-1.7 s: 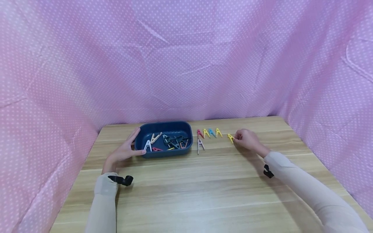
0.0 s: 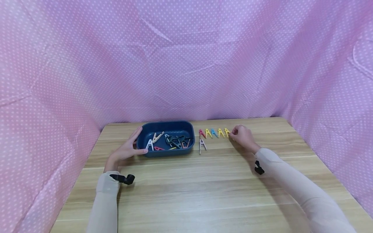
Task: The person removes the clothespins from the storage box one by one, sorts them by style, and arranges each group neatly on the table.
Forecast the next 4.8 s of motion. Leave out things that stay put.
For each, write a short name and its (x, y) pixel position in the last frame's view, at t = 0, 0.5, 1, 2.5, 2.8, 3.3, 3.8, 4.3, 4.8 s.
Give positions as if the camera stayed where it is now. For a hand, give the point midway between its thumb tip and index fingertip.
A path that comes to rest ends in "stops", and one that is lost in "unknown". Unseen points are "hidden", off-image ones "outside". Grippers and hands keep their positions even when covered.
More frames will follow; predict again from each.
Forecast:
right hand: (232, 135) (231, 134) (226, 133) (182, 131) (172, 134) (161, 141) (157, 146) (155, 148) (158, 144)

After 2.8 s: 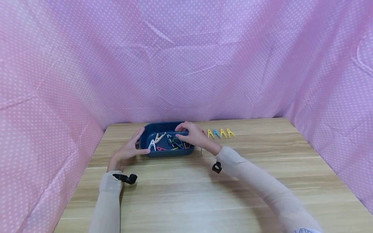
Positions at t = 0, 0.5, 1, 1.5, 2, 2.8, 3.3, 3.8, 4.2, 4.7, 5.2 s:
pinkish-red plastic clothespin: (160, 149) (160, 149) (160, 149) (160, 149) (162, 146) (163, 146) (163, 147) (162, 145) (161, 139) (164, 129) (177, 123)
right hand: (174, 134) (163, 141) (159, 146) (157, 148) (160, 144) (166, 145) (166, 146) (164, 143) (164, 137) (168, 130) (182, 125)

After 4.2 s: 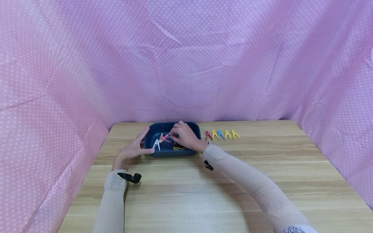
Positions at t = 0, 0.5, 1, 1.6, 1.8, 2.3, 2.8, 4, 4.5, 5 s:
pinkish-red plastic clothespin: (166, 138) (169, 129) (182, 124) (196, 125) (201, 127) (218, 125) (231, 127) (242, 132) stops
right hand: (168, 137) (173, 130) (187, 126) (202, 128) (207, 128) (225, 128) (238, 129) (250, 134) (251, 137) (250, 139)

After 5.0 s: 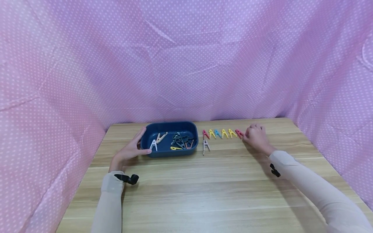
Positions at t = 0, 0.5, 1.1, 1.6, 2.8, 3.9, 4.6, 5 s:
right hand: (246, 137) (245, 138) (243, 139) (243, 139) (206, 132) (173, 148) stops

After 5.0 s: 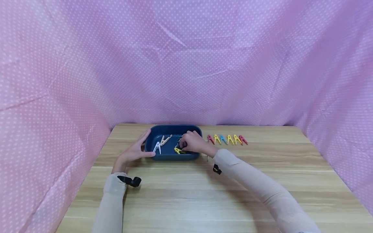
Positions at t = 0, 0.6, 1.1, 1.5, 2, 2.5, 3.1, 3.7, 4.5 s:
yellow plastic clothespin: (179, 151) (178, 151) (178, 152) (178, 152) (177, 152) (175, 149) (176, 146) (183, 143) (219, 135)
right hand: (180, 151) (181, 154) (180, 154) (180, 154) (180, 154) (178, 149) (178, 147) (186, 145) (224, 137)

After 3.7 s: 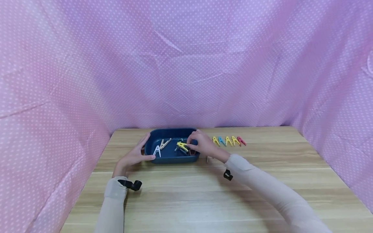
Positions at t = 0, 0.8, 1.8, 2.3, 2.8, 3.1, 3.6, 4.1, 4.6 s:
yellow plastic clothespin: (182, 146) (218, 136) (242, 135) (245, 137) stops
right hand: (185, 147) (222, 138) (247, 138) (251, 140) stops

